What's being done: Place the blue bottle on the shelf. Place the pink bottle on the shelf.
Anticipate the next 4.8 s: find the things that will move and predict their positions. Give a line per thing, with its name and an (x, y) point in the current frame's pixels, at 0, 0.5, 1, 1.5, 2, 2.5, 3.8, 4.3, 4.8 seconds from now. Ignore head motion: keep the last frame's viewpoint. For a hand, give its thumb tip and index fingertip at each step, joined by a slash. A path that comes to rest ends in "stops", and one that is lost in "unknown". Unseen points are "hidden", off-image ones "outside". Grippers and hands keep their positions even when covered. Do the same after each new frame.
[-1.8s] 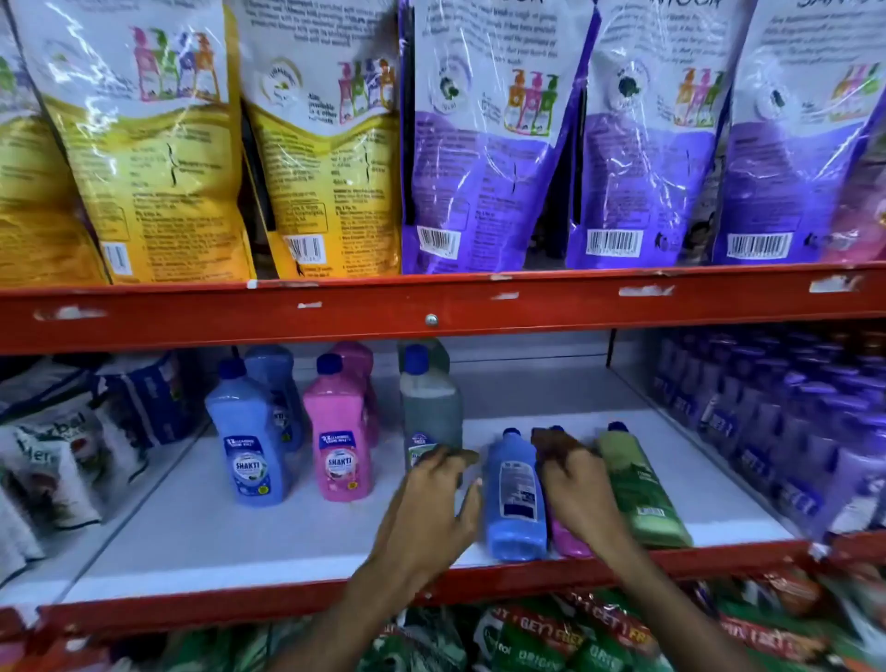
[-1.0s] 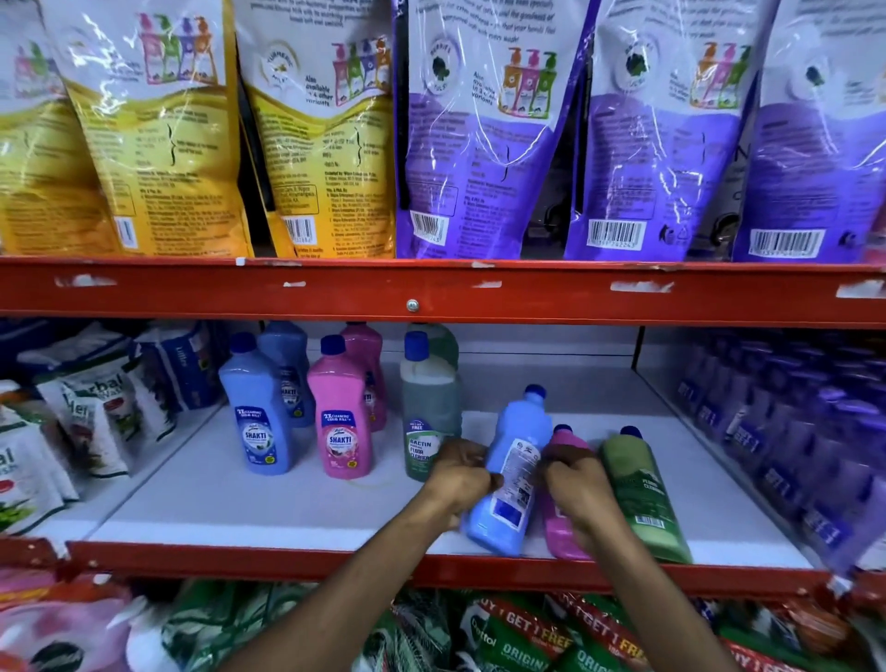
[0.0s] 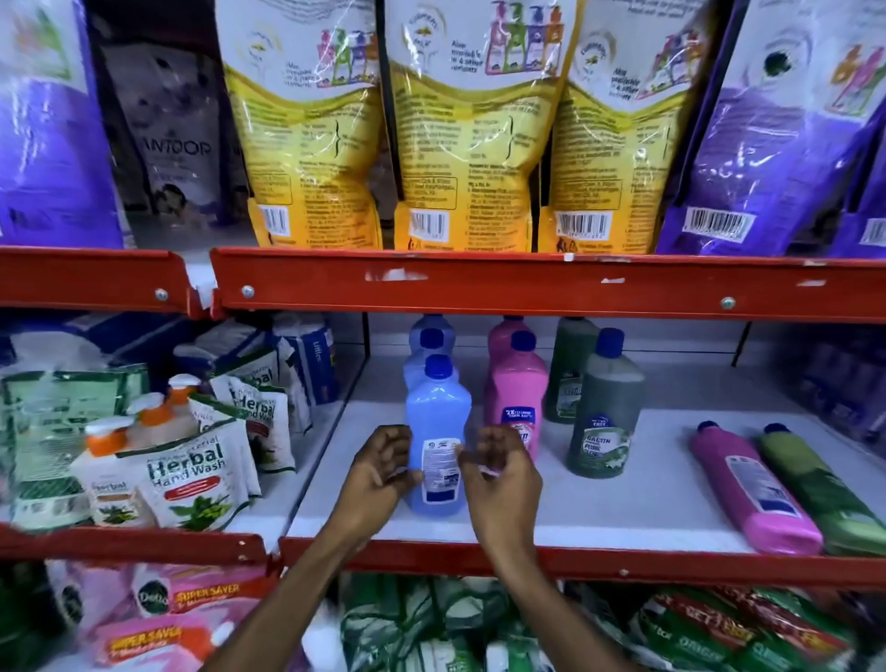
pink Shakti cleaner bottle: (755, 489) (755, 489) (755, 489) (755, 489) (755, 489) (773, 486) (538, 449) (533, 448) (532, 455)
left hand: (422, 477)/(412, 439) (416, 485)/(395, 467) (429, 493)/(411, 456) (408, 490)/(382, 453) (706, 497)/(707, 469) (804, 479)/(759, 487) (517, 488)/(518, 478) (545, 503)/(509, 457) (537, 511)/(510, 474)
right hand: (463, 450)/(473, 437) (429, 488)/(434, 441) (451, 483)/(445, 450) (503, 498)/(503, 454) (783, 485)/(770, 479) (806, 487)/(808, 495) (556, 501)/(543, 453) (557, 496)/(547, 455) (548, 509)/(543, 473)

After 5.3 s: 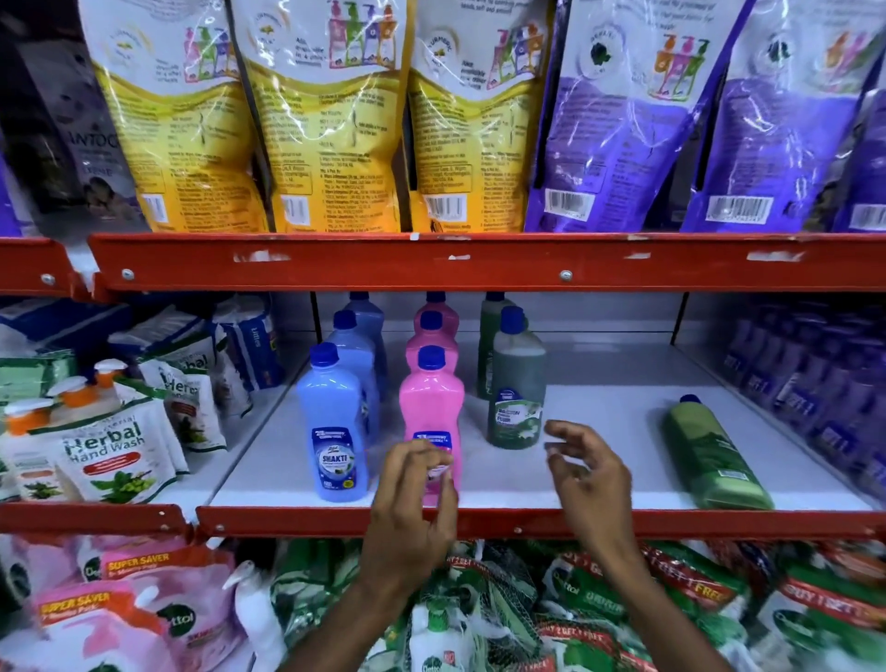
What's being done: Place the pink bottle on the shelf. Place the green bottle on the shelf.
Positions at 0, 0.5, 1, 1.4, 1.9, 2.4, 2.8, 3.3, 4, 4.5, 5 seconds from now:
green bottle with blue cap: (714, 456) (714, 456) (667, 412) (538, 404) (537, 415) (535, 419) (533, 422) (537, 426) (535, 418) (533, 418) (532, 428)
left hand: (445, 473)/(445, 455) (685, 448)/(673, 445) (653, 450)/(648, 411) (527, 452)/(514, 404) (514, 448)/(516, 418) (537, 463)/(507, 437) (538, 474)/(512, 438) (528, 479)/(511, 451) (474, 473)/(409, 442) (476, 477)/(405, 435) (367, 486)/(298, 443)
right hand: (551, 455)/(547, 427) (742, 452)/(750, 439) (680, 450)/(684, 419) (559, 444)/(559, 405) (535, 481)/(552, 427) (558, 460)/(547, 423) (562, 465)/(549, 435) (565, 478)/(566, 429) (495, 468)/(559, 432) (492, 467)/(576, 422) (390, 483)/(477, 444)

